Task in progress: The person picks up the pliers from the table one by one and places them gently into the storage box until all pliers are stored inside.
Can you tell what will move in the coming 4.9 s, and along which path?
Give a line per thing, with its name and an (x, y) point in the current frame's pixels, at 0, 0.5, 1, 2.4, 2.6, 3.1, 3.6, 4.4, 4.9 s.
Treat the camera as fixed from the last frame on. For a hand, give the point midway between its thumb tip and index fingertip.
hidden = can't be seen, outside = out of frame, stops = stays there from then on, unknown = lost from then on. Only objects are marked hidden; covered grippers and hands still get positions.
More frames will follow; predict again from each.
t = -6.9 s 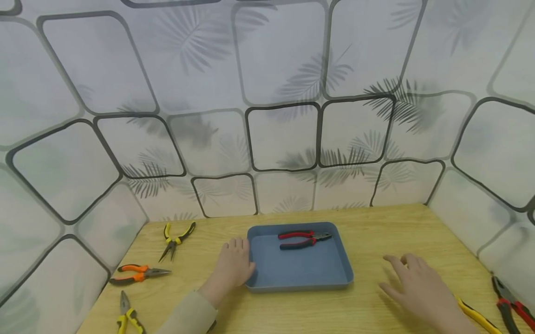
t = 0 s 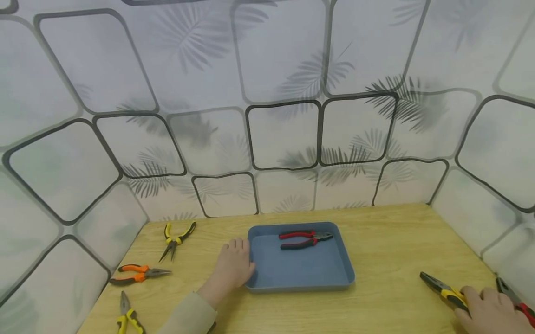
yellow and black combination pliers: hidden hidden hidden (399, 266) (394, 265) (384, 260) (371, 256) (357, 253) (350, 251)

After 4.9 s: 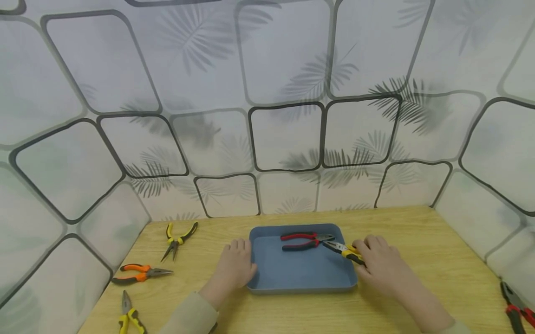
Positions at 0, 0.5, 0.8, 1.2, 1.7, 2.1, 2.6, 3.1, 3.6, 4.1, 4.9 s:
yellow and black combination pliers: (352, 254) (342, 250) (337, 250) (330, 251) (320, 252) (314, 255) (310, 255) (307, 257) stops
right hand: (354, 256) (345, 253) (341, 253) (336, 255) (326, 254) (321, 257) (317, 257) (314, 258) stops

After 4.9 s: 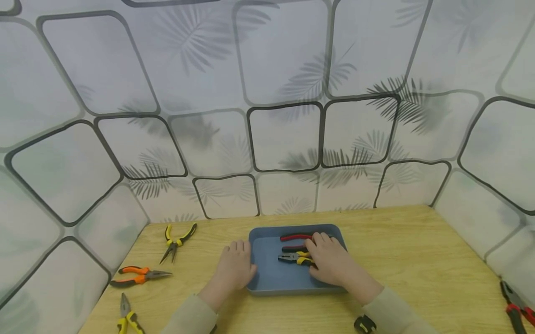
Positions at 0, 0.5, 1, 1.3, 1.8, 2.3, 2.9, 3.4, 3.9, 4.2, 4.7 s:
right hand: (311, 257) (311, 258) (313, 260) (315, 259) (321, 259) (326, 258) (335, 258) (341, 258) (348, 259) (354, 258) (364, 259)

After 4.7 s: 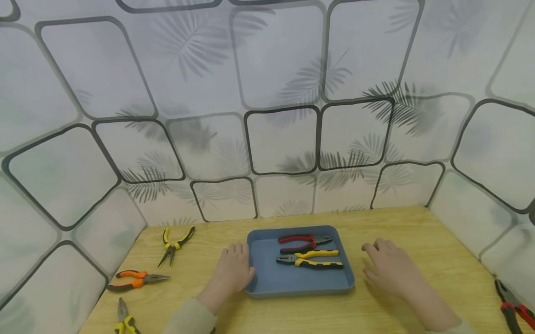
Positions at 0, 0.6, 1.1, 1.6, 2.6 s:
right hand: (362, 260) (374, 261) (382, 263) (389, 264) (410, 269)

